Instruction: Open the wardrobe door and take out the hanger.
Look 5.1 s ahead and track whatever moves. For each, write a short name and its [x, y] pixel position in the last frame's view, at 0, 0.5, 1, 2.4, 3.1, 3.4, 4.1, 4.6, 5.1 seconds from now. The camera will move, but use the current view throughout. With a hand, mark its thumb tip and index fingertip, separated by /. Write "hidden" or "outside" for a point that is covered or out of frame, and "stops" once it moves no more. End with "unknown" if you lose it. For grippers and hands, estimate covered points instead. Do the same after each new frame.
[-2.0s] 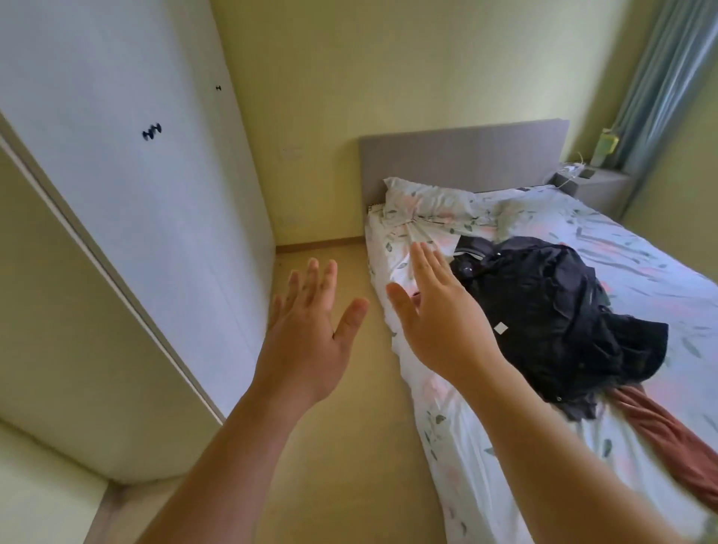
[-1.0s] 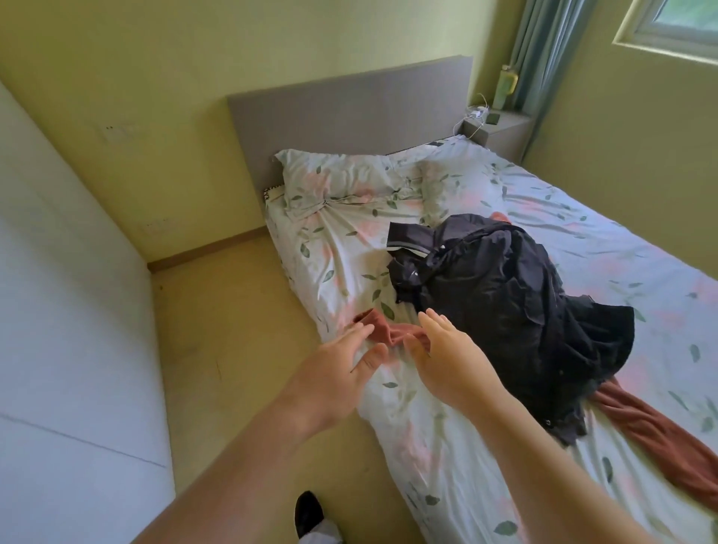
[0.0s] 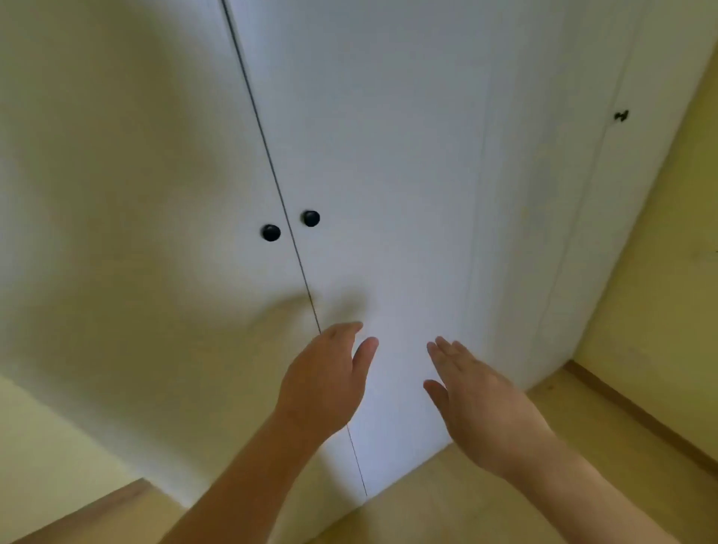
white wardrobe door with black knob: [151, 247] [151, 247] [117, 243] outside outside outside [23, 431] stops
white wardrobe door with black knob: [387, 213] [387, 213] [387, 213] [387, 213] [387, 213] [387, 213] [387, 213] [388, 170] [412, 176]
left hand: [369, 337]/[360, 320] [297, 258]/[277, 229] [288, 252]/[278, 224] [54, 536]/[41, 528] unknown
right hand: [430, 375]/[432, 332] [355, 279]/[343, 242] [322, 264]/[312, 229] [140, 521]/outside outside outside [276, 292]/[266, 262] [394, 248]/[386, 227] [408, 273]/[399, 247]

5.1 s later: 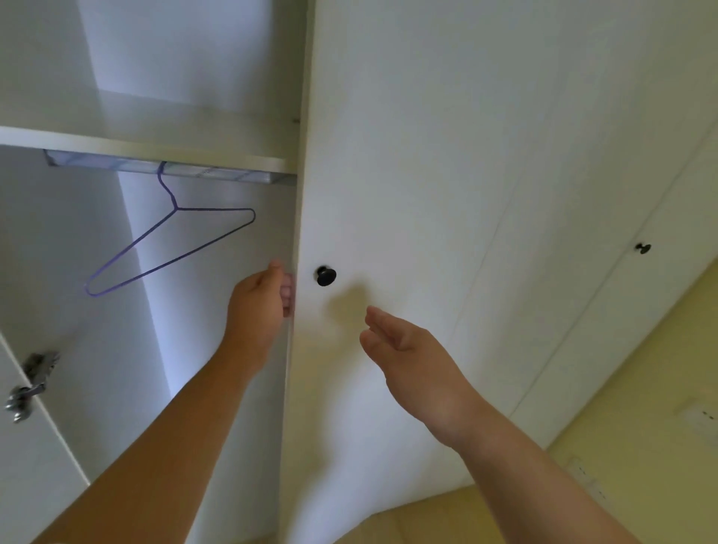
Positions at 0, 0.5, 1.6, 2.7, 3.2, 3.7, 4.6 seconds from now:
white wardrobe door with black knob: [406, 236] [456, 250] [577, 294] [516, 374] stops
purple wire hanger: [172, 236] [172, 236] [172, 236] [172, 236] [180, 225] [196, 218] outside
left hand: [276, 262]/[299, 284] [391, 343]/[390, 354] [633, 411]/[650, 405] [250, 301]/[257, 294] [157, 230]/[135, 209] [185, 221]/[186, 230] outside
right hand: [366, 331]/[370, 301] [419, 385]/[411, 370] [685, 501]/[662, 440] [322, 352]/[334, 354] [256, 312]/[266, 314] [267, 322]/[277, 323] outside

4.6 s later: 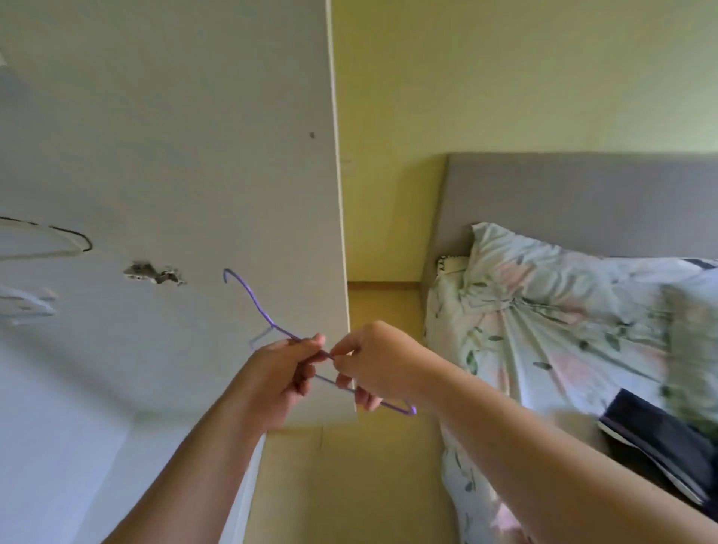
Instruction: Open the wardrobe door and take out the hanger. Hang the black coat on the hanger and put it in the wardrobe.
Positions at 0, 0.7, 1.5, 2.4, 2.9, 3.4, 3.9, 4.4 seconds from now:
purple wire hanger: [303, 357] [663, 528] outside outside outside outside outside [681, 271]
black coat with striped sleeves: [668, 449] [668, 449] [668, 449] outside outside outside [589, 321] [484, 296]
left hand: [327, 340]/[321, 350] [636, 500]/[635, 509] outside outside outside outside [679, 277]/[689, 301] [552, 260]/[605, 177]
right hand: [345, 358]/[332, 369] outside/[651, 539] outside outside outside outside [702, 311]/[699, 305] [551, 255]/[549, 217]

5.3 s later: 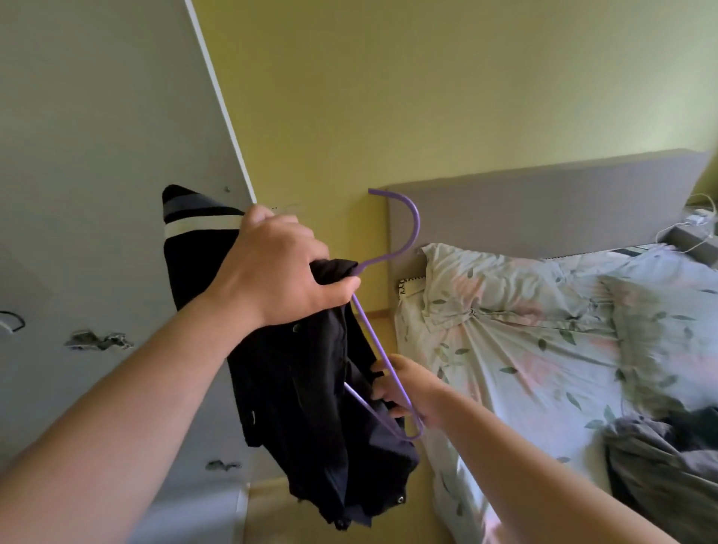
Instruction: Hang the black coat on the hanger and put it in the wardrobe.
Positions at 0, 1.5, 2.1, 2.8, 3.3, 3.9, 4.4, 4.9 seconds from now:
purple wire hanger: [357, 325] [204, 318] [193, 335] [194, 301] [148, 350] outside outside outside
black coat with striped sleeves: [303, 381] [202, 410] [196, 421] [179, 462] [115, 489] outside outside outside
left hand: [356, 272]/[302, 278] [134, 267]/[75, 312] [136, 291]/[72, 335] [196, 309]/[142, 350] [91, 391]/[88, 356] outside outside outside
right hand: [378, 395]/[373, 377] [378, 182]/[361, 202] [312, 270]/[329, 288] [245, 383]/[264, 387] [199, 357]/[217, 364] [8, 430]/outside outside outside

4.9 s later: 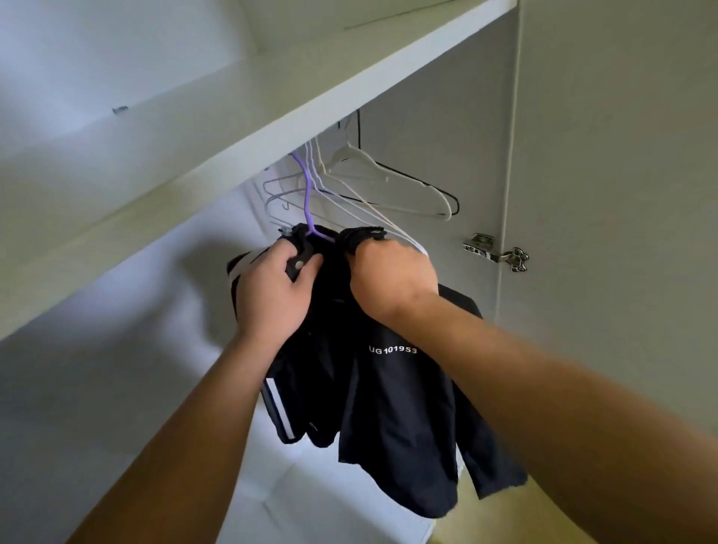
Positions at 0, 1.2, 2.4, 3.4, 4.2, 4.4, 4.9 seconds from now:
purple wire hanger: [312, 233] [326, 221] [307, 226] [307, 226] hidden hidden hidden
black coat with striped sleeves: [365, 370] [352, 310] [345, 304] [341, 280] [350, 314] [359, 320] [358, 328]
left hand: [317, 256]/[293, 269] [301, 244]/[277, 262] [326, 296]/[309, 279] [364, 374]/[363, 370] [388, 374]/[388, 370] [393, 388]/[393, 384] [408, 387]/[396, 394]
right hand: [363, 258]/[361, 265] [355, 242]/[355, 240] [360, 280]/[377, 269] [416, 365]/[409, 347] [404, 378]/[415, 382] [412, 383]/[412, 379] [409, 391]/[410, 394]

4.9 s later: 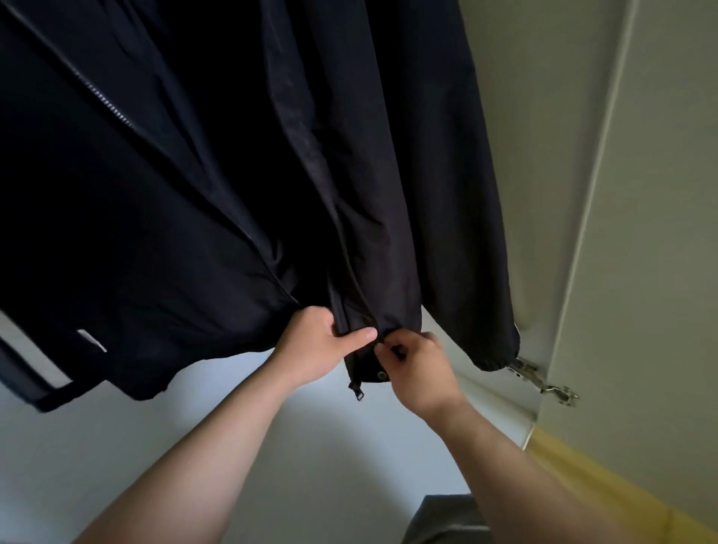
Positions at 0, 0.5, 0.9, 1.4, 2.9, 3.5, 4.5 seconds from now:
black coat with striped sleeves: [258, 191] [267, 186] [267, 192] [270, 207] [356, 429] [372, 443] [326, 413]
left hand: [373, 330]/[347, 346] [364, 355]/[359, 354] [293, 340]/[299, 343] [310, 349]/[310, 347] [281, 454]/[275, 445] [346, 396]/[335, 422] [243, 338]/[250, 344]
right hand: [380, 345]/[381, 351] [375, 365]/[373, 366] [381, 393]/[383, 395] [347, 400]/[350, 396] [429, 428]/[428, 421] [438, 404]/[451, 398] [342, 265]/[351, 273]

